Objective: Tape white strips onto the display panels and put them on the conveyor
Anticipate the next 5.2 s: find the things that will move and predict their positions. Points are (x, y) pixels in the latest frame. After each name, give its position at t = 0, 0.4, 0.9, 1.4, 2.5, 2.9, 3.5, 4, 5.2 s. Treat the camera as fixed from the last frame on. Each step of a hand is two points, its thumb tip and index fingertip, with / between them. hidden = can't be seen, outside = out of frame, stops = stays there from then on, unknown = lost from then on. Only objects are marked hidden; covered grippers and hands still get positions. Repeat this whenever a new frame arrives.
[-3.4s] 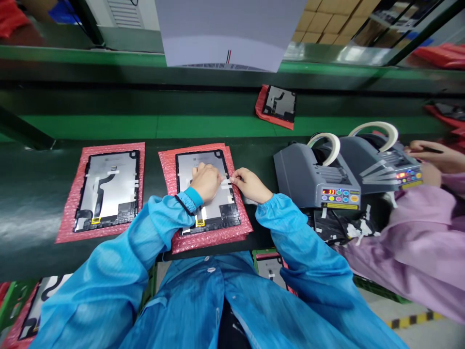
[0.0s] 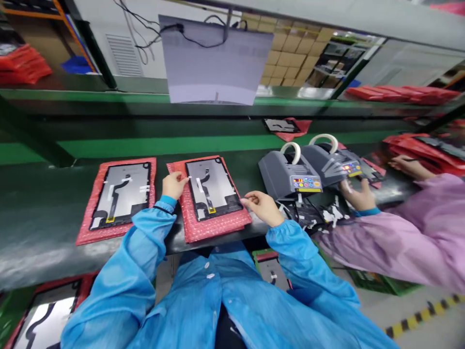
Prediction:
white tape strip: hidden (302, 195) (209, 172) (204, 175) stops
white tape strip: hidden hidden hidden hidden hidden hidden hidden (299, 198) (262, 176)
left hand: (185, 180)/(181, 181) (180, 179)/(171, 164) (202, 189)/(206, 179) (202, 192)/(206, 180) (202, 193)/(207, 180) (203, 193)/(206, 180) (202, 191)/(206, 178) (207, 180)/(207, 174) (251, 190)/(246, 190)
right hand: (239, 202)/(246, 200) (301, 196)/(299, 202) (212, 172)/(214, 176) (206, 173)/(206, 178) (203, 172)/(207, 177) (202, 173)/(207, 178) (215, 174)/(227, 181) (305, 196)/(300, 204) (254, 190)/(266, 184)

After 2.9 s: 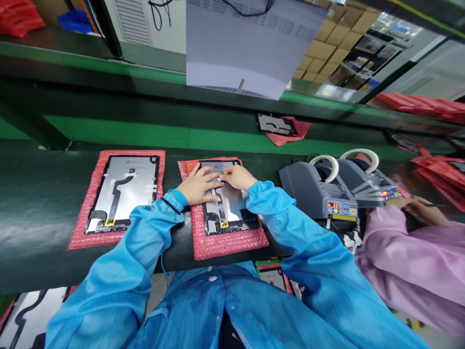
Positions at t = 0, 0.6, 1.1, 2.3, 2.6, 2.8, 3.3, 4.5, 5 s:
white tape strip: hidden hidden (336, 224) (309, 200) (286, 183) (277, 179) (259, 176) (255, 186) (247, 186)
white tape strip: hidden hidden hidden (287, 214) (265, 197) (259, 193) (247, 192) stops
left hand: (219, 200)/(223, 185) (219, 199)/(223, 182) (227, 188)/(227, 178) (282, 211)/(276, 209) (256, 194)/(251, 198) (254, 192)/(248, 197) (243, 189)/(237, 195) (245, 182)/(241, 185) (241, 183)/(235, 188)
right hand: (219, 176)/(224, 182) (235, 181)/(249, 191) (343, 224)/(331, 229) (289, 214)/(304, 207) (273, 198)/(283, 190) (264, 193)/(274, 186) (250, 191)/(260, 182) (257, 184)/(256, 188) (247, 185)/(249, 188)

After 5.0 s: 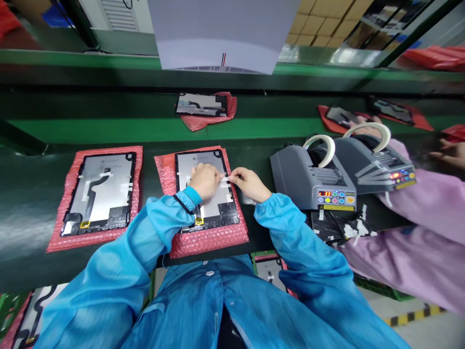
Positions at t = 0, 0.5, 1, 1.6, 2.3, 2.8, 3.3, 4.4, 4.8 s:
display panel on red bubble wrap: (206, 190) (206, 190) (206, 190) (205, 192) (98, 201) stops
display panel on red bubble wrap: (202, 106) (202, 106) (202, 106) (202, 106) (202, 106) (159, 104) (109, 101) (218, 195) (203, 202)
left hand: (221, 175)/(217, 181) (223, 177)/(217, 183) (224, 183)/(219, 184) (169, 190)/(170, 196) (63, 195)/(70, 199) (64, 193)/(70, 199) unknown
right hand: (229, 178)/(231, 181) (228, 180)/(231, 183) (231, 188)/(223, 185) (223, 179)/(229, 182) (131, 167)/(134, 166) unknown

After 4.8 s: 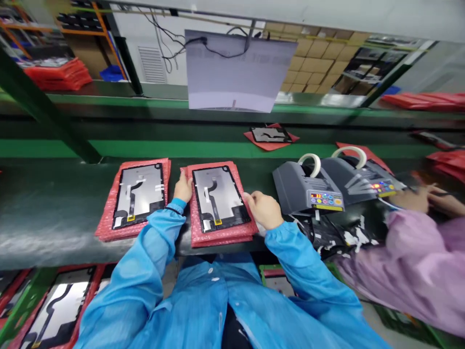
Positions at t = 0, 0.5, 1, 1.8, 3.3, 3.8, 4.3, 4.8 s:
display panel on red bubble wrap: (271, 135) (271, 135) (271, 135) (271, 135) (232, 132) (219, 133) (214, 128) (217, 170)
white tape strip: hidden (316, 211) (218, 180) (214, 182) (213, 182) (213, 182) (213, 182) hidden
left hand: (189, 178)/(185, 171) (192, 174)/(191, 169) (211, 193)/(216, 188) (212, 195)/(217, 188) (214, 165)/(214, 163) (219, 155)/(217, 155) (206, 143)/(207, 149) (216, 171)/(211, 169)
right hand: (244, 196)/(250, 206) (323, 211)/(317, 219) (221, 178)/(224, 182) (211, 182)/(217, 184) (248, 134)/(258, 128) (233, 141)/(248, 136) (219, 126)/(234, 118) (243, 164)/(257, 157)

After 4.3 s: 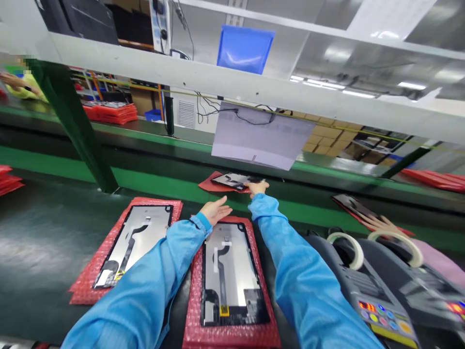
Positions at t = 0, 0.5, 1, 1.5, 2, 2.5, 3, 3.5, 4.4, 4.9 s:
display panel on red bubble wrap: (236, 181) (238, 236) (247, 271) (247, 256) (238, 267) (233, 275) stops
white tape strip: hidden (286, 226) (307, 280) (300, 269) (290, 274) (281, 277) (240, 252) (228, 247) stops
white tape strip: hidden hidden hidden hidden hidden hidden hidden hidden (377, 344) outside
left hand: (227, 196)/(226, 201) (236, 238)/(230, 233) (216, 269)/(209, 252) (205, 237)/(198, 232) (209, 261)/(205, 248) (203, 252)/(205, 237) (224, 276)/(229, 258) (223, 282)/(230, 255) (273, 309)/(278, 283) (284, 315)/(275, 293)
right hand: (241, 179)/(257, 175) (269, 236)/(284, 228) (285, 294)/(301, 277) (279, 276)/(295, 268) (270, 284)/(288, 274) (260, 288)/(276, 279) (241, 250)/(248, 258) (228, 244)/(229, 249) outside outside

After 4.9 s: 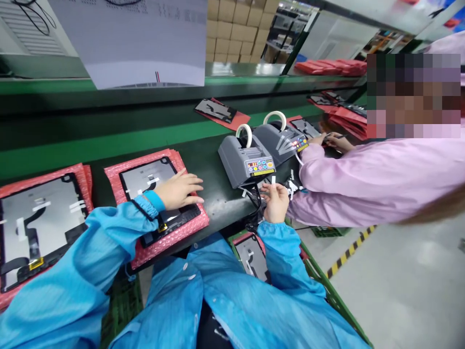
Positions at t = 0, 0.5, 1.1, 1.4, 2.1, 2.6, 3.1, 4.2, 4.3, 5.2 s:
display panel on red bubble wrap: (158, 199) (158, 199) (158, 199) (158, 199) (158, 199) (158, 199) (158, 199) (158, 199) (158, 199) (103, 201)
white tape strip: (273, 179) (275, 177) (195, 164) (187, 164) (186, 168) (187, 171) (178, 178) (181, 184) (177, 183) hidden
white tape strip: hidden (258, 180) (183, 183) (179, 182) (181, 186) (178, 188) (178, 188) (178, 188) (178, 188) hidden
left hand: (204, 200)/(202, 192) (201, 187)/(196, 186) (184, 183)/(178, 190) (181, 182)/(176, 190) (178, 185)/(176, 192) (173, 182)/(172, 182) (173, 176)/(172, 183) (179, 186)/(173, 187) (172, 188)/(168, 185) (52, 208)/(62, 207)
right hand: (273, 183)/(273, 186) (261, 181)/(276, 184) (189, 181)/(202, 169) (181, 181)/(194, 168) (184, 185)/(191, 171) (184, 179)/(192, 174) (178, 173)/(183, 176) (177, 184)/(193, 186) (180, 178)/(194, 184) (121, 171)/(122, 167)

